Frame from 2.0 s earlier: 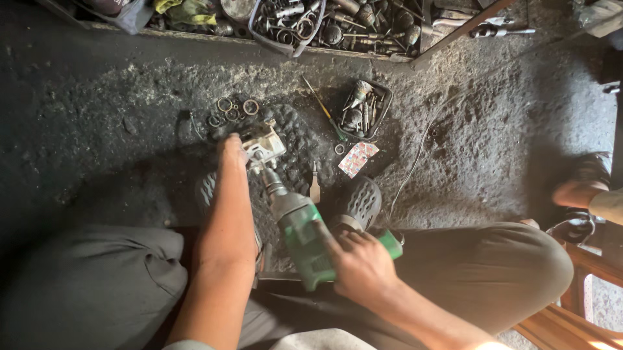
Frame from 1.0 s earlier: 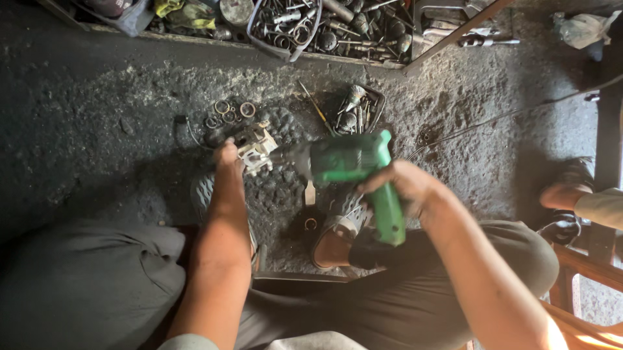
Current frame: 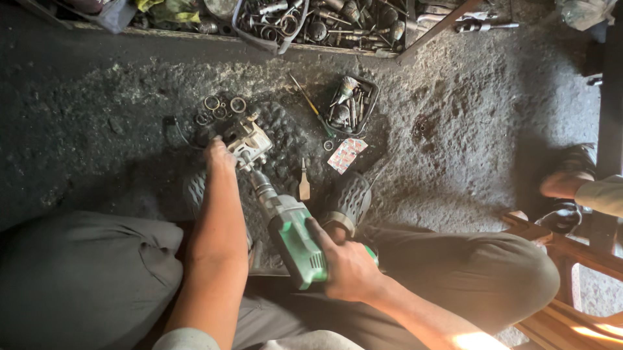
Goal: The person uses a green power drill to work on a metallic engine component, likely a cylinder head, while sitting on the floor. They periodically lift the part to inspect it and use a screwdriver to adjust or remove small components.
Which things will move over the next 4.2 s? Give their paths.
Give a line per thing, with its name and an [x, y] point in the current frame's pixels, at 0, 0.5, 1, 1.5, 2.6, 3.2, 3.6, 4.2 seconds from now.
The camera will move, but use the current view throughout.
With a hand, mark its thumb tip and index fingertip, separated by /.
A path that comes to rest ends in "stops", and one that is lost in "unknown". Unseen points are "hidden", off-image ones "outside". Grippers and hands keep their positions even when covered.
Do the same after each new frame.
green power drill: [297, 238] [301, 245] [314, 234] [300, 228] [336, 188] [306, 229] [315, 226] [372, 198]
metal cylinder head: [249, 143] [250, 143] [252, 144] [251, 146] [243, 141] [253, 140] [264, 142] [265, 149]
left hand: [218, 126]/[223, 126] [220, 125]/[225, 125] [219, 124]/[228, 122] [224, 125]/[228, 126] [217, 118]/[226, 118] [223, 116]/[235, 118] [249, 120]/[241, 129] [269, 130]/[245, 116]
right hand: [334, 277]/[315, 215] [336, 278]/[315, 218] [347, 275]/[339, 219] [333, 257]/[298, 221] [359, 200]/[330, 199] [337, 262]/[304, 225] [330, 273]/[323, 211] [377, 234]/[377, 197]

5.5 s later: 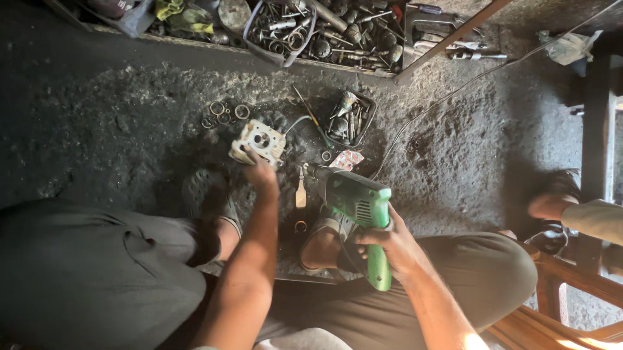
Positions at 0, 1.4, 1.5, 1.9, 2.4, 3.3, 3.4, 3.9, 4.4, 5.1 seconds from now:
green power drill: [356, 199] [283, 207] [284, 209] [318, 171] [300, 195] [290, 185] [299, 179] [299, 187] [312, 174] [320, 181]
metal cylinder head: [259, 143] [248, 126] [249, 126] [247, 129] [249, 127] [251, 128] [251, 129] [251, 127] [252, 127] [247, 125]
long drill bit with pale abrasive tip: hidden [249, 134] [248, 136] [248, 137] [247, 137] [241, 136] [242, 136] [246, 136] [246, 165] [248, 131]
left hand: [246, 142]/[245, 151] [238, 101]/[220, 115] [237, 102]/[214, 117] [236, 105]/[210, 125] [233, 102]/[215, 126] [236, 106]/[216, 128] [235, 105]/[216, 126] [235, 105]/[219, 127] [236, 100]/[216, 120] [232, 100]/[218, 116]
right hand: [363, 237]/[361, 204] [303, 250]/[291, 189] [302, 250]/[298, 189] [332, 213]/[325, 185] [319, 233]/[323, 178] [306, 228]/[304, 172] [314, 223]/[308, 177] [314, 229]/[312, 176] [326, 210]/[318, 191] [335, 227]/[331, 188]

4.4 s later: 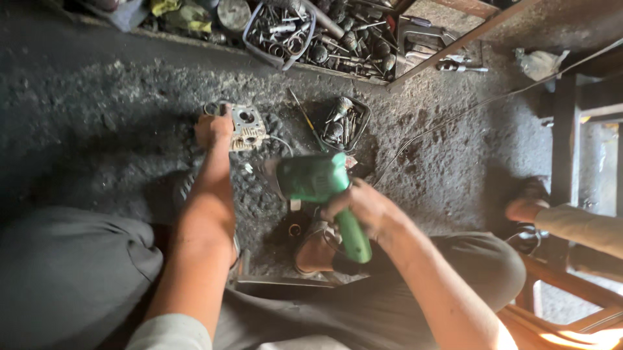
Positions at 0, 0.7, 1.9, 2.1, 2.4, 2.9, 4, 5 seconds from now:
green power drill: [313, 178] [320, 184] [279, 210] [285, 209] [273, 202] [257, 205] [371, 194] [283, 170]
metal cylinder head: [244, 128] [238, 126] [229, 121] [227, 122] [222, 123] [216, 120] [266, 154] [267, 162]
long drill bit with pale abrasive tip: [247, 168] [248, 133] [239, 126] [238, 125] [233, 123] [226, 131] hidden [222, 92]
left hand: [229, 101]/[207, 120] [225, 100]/[209, 116] [217, 93]/[202, 104] [214, 97]/[200, 116] [208, 98]/[188, 115] [201, 96]/[173, 114] [254, 139]/[240, 154] [250, 108]/[249, 114]
right hand: [328, 214]/[318, 195] [336, 231]/[330, 192] [306, 245]/[289, 192] [310, 235]/[293, 190] [309, 242]/[291, 181] [282, 246]/[271, 189] [386, 244]/[380, 195] [299, 191]/[271, 176]

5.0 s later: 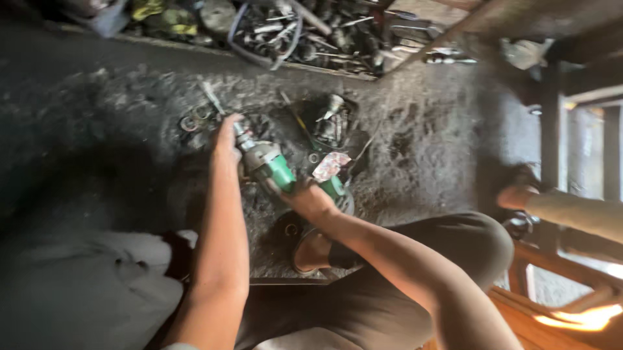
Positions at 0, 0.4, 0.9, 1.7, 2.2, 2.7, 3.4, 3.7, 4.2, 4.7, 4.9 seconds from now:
green power drill: [276, 170] [300, 151] [320, 150] [334, 204] [345, 215] [353, 224] [349, 224] [347, 224] [347, 224] [339, 222] [331, 216]
long drill bit with pale abrasive tip: [210, 95] [207, 67] [243, 57] [346, 120] [328, 151] [348, 131] [344, 123] stops
drill bit with round dark grinding stone: hidden hidden hidden hidden hidden hidden hidden hidden hidden [301, 145] [292, 166]
left hand: [239, 110]/[239, 116] [251, 92]/[251, 97] [285, 91]/[278, 91] [313, 135]/[322, 150] [325, 166]/[327, 171] [338, 147]/[330, 149] [319, 133]/[319, 122] [322, 127]/[314, 144] [319, 130]/[312, 138] [311, 151]/[307, 148] [294, 159]/[297, 162]
right hand: [294, 191]/[265, 178] [328, 176]/[292, 162] [345, 177]/[316, 162] [367, 234]/[340, 192] [353, 262]/[332, 215] [359, 268]/[343, 217] [355, 273]/[337, 219] [352, 273]/[335, 220] [353, 275]/[335, 221] [348, 272]/[321, 228] [349, 270]/[314, 234]

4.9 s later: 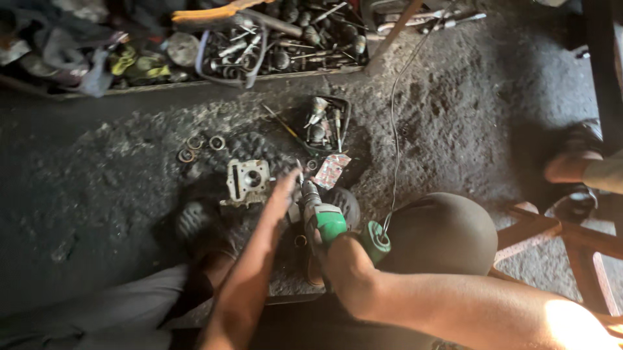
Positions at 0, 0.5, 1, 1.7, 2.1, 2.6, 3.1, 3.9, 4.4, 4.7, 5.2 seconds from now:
drill bit with round dark grinding stone: [300, 174] [298, 179] [302, 178] [298, 177] [296, 176] [294, 172] [294, 173] [288, 180] [297, 175] [297, 175] [305, 175]
left hand: [300, 167]/[304, 169] [297, 168]/[307, 174] [305, 168]/[315, 174] [301, 169]/[309, 173] [299, 170]/[308, 174] [297, 167]/[310, 172] [297, 167]/[308, 171] [290, 172]/[299, 174] [299, 167]/[308, 173] [301, 168]/[311, 174] [309, 169]/[319, 176]
right hand: [353, 282]/[315, 246] [352, 268]/[311, 236] [362, 264]/[317, 228] [361, 267]/[315, 227] [359, 267]/[315, 225] [362, 268]/[316, 224] [361, 266]/[317, 225] [361, 263]/[320, 224] [363, 268]/[318, 228] [363, 266]/[318, 226] [361, 263]/[320, 224]

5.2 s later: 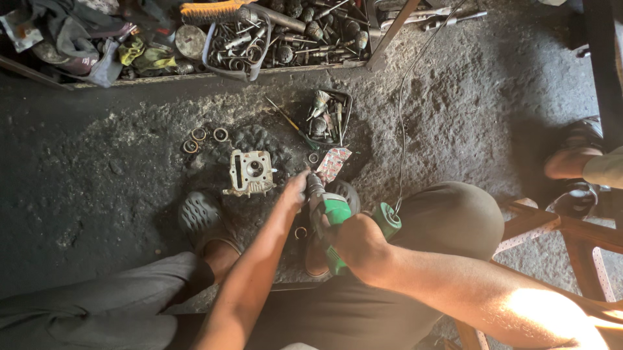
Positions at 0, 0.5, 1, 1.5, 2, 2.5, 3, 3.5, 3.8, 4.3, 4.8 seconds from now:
green power drill: [335, 214] [336, 212] [339, 219] [343, 231] [344, 196] [345, 198] [335, 223] [323, 205] [299, 207] [282, 214] [268, 218]
metal cylinder head: [251, 171] [251, 171] [251, 171] [251, 171] [257, 170] [239, 161] [231, 159] [231, 164] [235, 164] [243, 165] [243, 164]
drill bit with round dark grinding stone: [307, 168] hidden hidden hidden hidden hidden hidden [274, 172] [231, 175] [221, 171] [222, 171]
left hand: [310, 164]/[320, 171] [315, 161]/[322, 169] [339, 190]/[343, 196] [286, 168]/[281, 181] [249, 166]/[228, 172] [231, 144]/[223, 147] [227, 142]/[210, 147] [214, 148]/[203, 155] [213, 148]/[200, 160] [216, 152]/[212, 169] [222, 153]/[210, 174]
right hand: [360, 252]/[320, 214] [358, 247]/[322, 211] [357, 249]/[328, 225] [379, 241]/[332, 216] [368, 211]/[338, 176] [373, 215]/[344, 176] [372, 247]/[339, 201] [365, 239]/[340, 183] [332, 242]/[319, 185] [307, 247]/[299, 188] [300, 251]/[285, 197]

